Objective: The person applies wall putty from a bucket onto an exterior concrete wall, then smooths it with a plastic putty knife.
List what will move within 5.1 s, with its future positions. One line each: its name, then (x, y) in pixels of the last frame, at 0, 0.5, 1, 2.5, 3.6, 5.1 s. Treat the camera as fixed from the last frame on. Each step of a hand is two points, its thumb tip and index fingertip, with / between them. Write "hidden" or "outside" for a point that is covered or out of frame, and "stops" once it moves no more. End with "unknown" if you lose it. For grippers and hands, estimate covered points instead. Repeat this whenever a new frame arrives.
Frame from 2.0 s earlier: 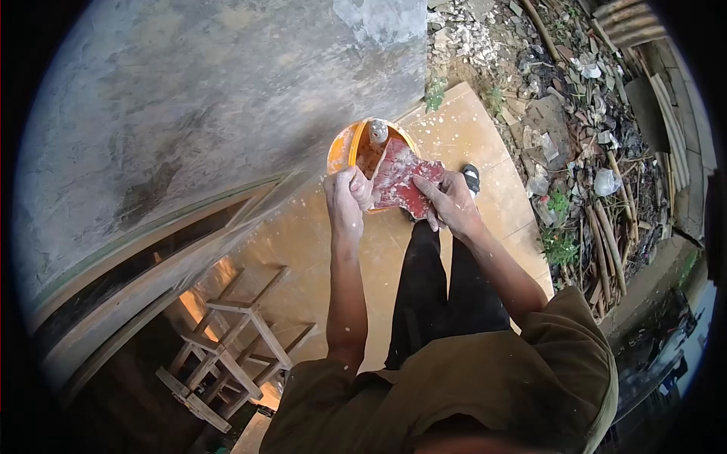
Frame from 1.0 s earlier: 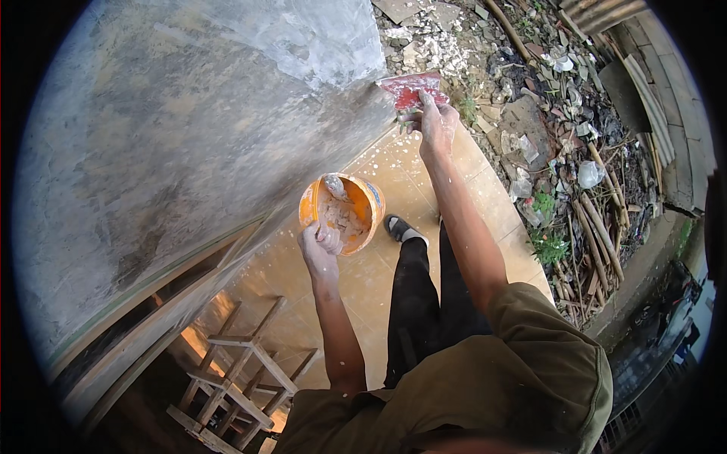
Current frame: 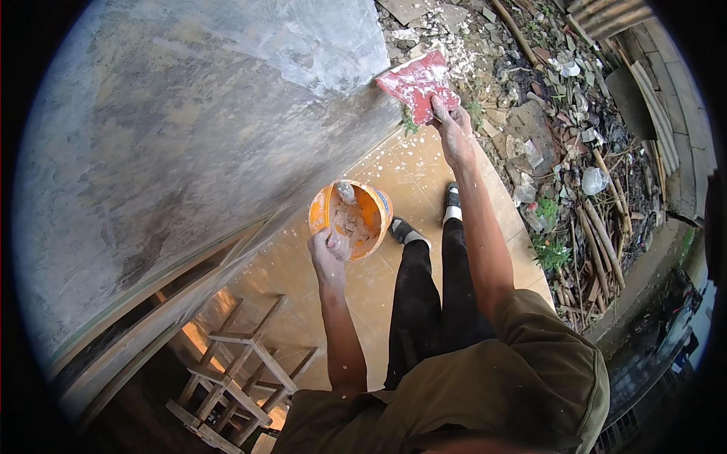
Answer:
orange putty bucket: (350, 220) (358, 218) (361, 215) (339, 224) (338, 230) hidden
red plastic putty knife: (419, 84) (419, 109) (372, 107) (369, 120) (368, 130) (354, 114)
left hand: (325, 228)/(329, 246) (332, 225)/(334, 245) (334, 221)/(336, 240) (314, 232)/(318, 250) (314, 237)/(317, 254) unknown
right hand: (435, 101)/(428, 100) (426, 114)/(423, 120) (374, 104)/(370, 117) (379, 123)/(376, 132) (380, 135)/(378, 149) (358, 107)/(351, 119)

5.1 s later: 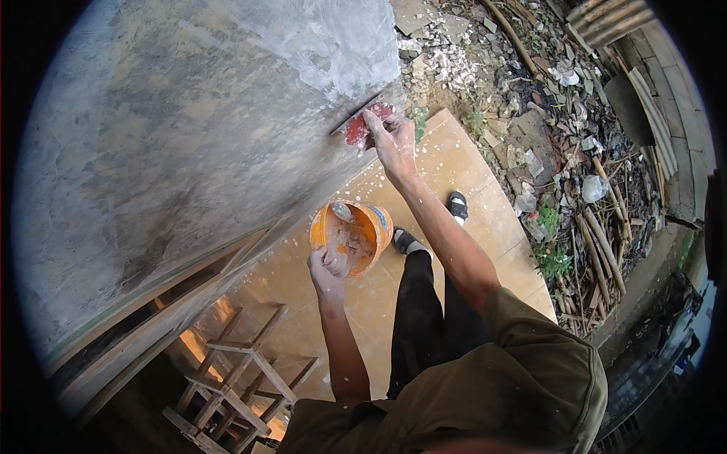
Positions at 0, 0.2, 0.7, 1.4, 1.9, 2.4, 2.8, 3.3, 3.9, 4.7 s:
orange putty bucket: hidden (351, 234) (356, 234) (356, 232) (362, 231) (350, 243) (347, 248) (350, 251) (348, 253) (341, 263)
red plastic putty knife: (363, 121) (339, 140) (406, 139) (376, 110) (396, 146) (353, 108) (370, 128) (363, 112) (379, 103) (385, 80)
right hand: (368, 115)/(360, 127) (353, 148)/(346, 162) (413, 138)/(414, 152) (393, 125)/(384, 133) (404, 144)/(403, 161) (384, 124)/(370, 142) (385, 134)/(387, 156) (371, 105)/(362, 127) (402, 113)/(397, 136) (403, 73)/(395, 97)

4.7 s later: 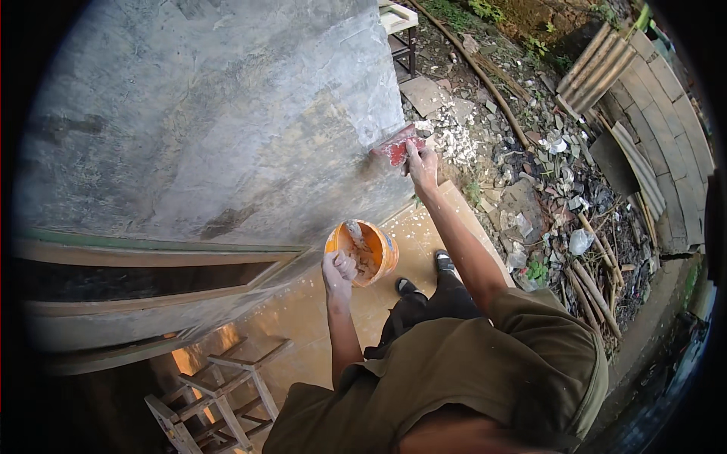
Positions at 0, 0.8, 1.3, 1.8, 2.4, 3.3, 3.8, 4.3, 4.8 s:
orange putty bucket: (361, 252) (354, 244) (373, 245) (366, 240) (358, 245) (359, 250) (364, 247) (364, 248) (376, 254)
red plastic putty knife: (399, 146) (395, 127) (394, 163) (383, 130) (407, 181) (414, 188) (379, 118) (398, 181) (347, 109)
right hand: (409, 143)/(403, 156) (411, 136)/(410, 155) (404, 166)/(404, 180) (389, 120)/(385, 139) (411, 172)/(410, 188) (414, 176)/(414, 189) (395, 117)/(390, 136) (401, 173)/(400, 185) (370, 118)/(360, 141)

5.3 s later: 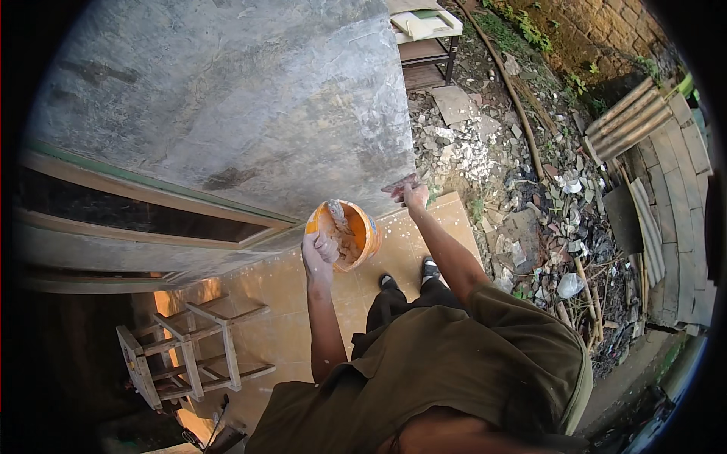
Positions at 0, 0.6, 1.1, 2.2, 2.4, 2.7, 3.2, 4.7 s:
orange putty bucket: (343, 235) (347, 236) (344, 241) (354, 236) (353, 243) (349, 250) (352, 255) (307, 290)
red plastic putty knife: (401, 187) (336, 111) (406, 189) (395, 143) (407, 130) (428, 202) (398, 237) (333, 300)
left hand: (315, 232)/(316, 247) (318, 232)/(318, 247) (317, 235)/(317, 251) (327, 235)/(325, 249) (325, 242)/(324, 255) (331, 251)/(329, 264) (335, 253)/(342, 257) (289, 275)/(302, 277)
right hand: (406, 179)/(401, 190) (356, 124)/(348, 140) (406, 182)/(405, 195) (407, 134)/(400, 142) (425, 141)/(416, 155) (442, 201)/(439, 215) (412, 236)/(408, 251) (346, 305)/(353, 306)

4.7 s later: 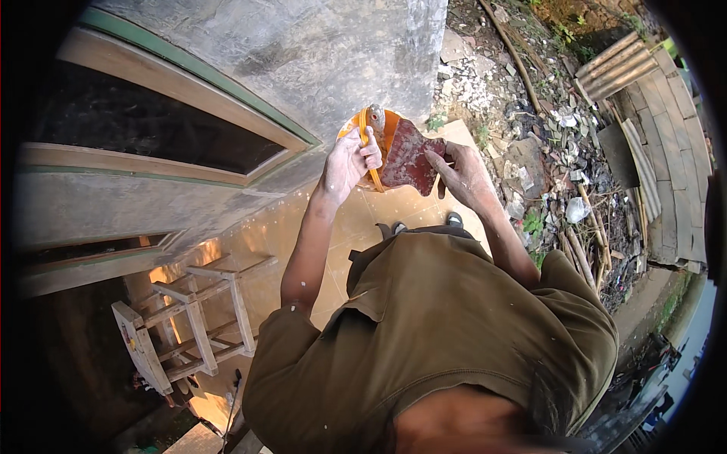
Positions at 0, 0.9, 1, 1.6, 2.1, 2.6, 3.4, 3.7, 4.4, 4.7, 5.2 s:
orange putty bucket: (378, 150) (370, 157) (367, 153) (359, 157) (366, 151) (361, 150) (347, 150) (369, 159) (366, 153) (355, 158) (348, 154)
red plastic putty knife: (410, 158) (386, 164) (384, 156) (373, 159) (383, 144) (392, 141) (370, 153) (381, 162) (359, 157) (345, 161) (362, 155)
left hand: (356, 134)/(371, 135) (344, 129)/(363, 129) (341, 129)/(359, 128) (336, 125)/(347, 125) (330, 131)/(341, 136) (323, 131)/(334, 136) (334, 138)/(341, 142) (367, 146)/(376, 153) (381, 144)/(385, 148) (368, 145)/(373, 150) (341, 139)/(350, 148)
right hand: (430, 156)/(432, 165) (400, 150)/(396, 160) (398, 148)/(396, 158) (384, 147)/(383, 158) (398, 137)/(399, 151) (413, 134)/(417, 151) (385, 144)/(392, 150) (382, 152)/(387, 152) (377, 170)/(378, 156) (370, 176)/(362, 163) (366, 152)/(374, 154)

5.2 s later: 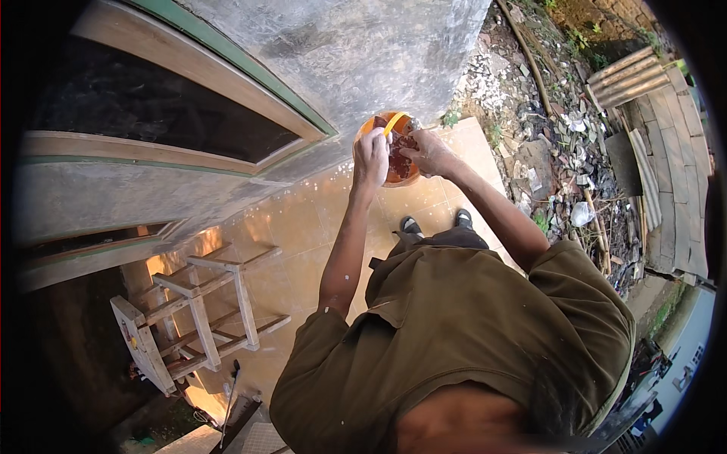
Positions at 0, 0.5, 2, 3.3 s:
orange putty bucket: (390, 149) (379, 148) (427, 157) (412, 156)
red plastic putty knife: (400, 150) (430, 154) (455, 120) (437, 111)
left hand: (384, 132)/(391, 143) (367, 127)/(378, 136) (413, 160)/(412, 164) (396, 159)/(396, 163)
right hand: (405, 148)/(412, 150) (451, 155)/(455, 162) (462, 124)/(456, 125) (443, 117)/(441, 118)

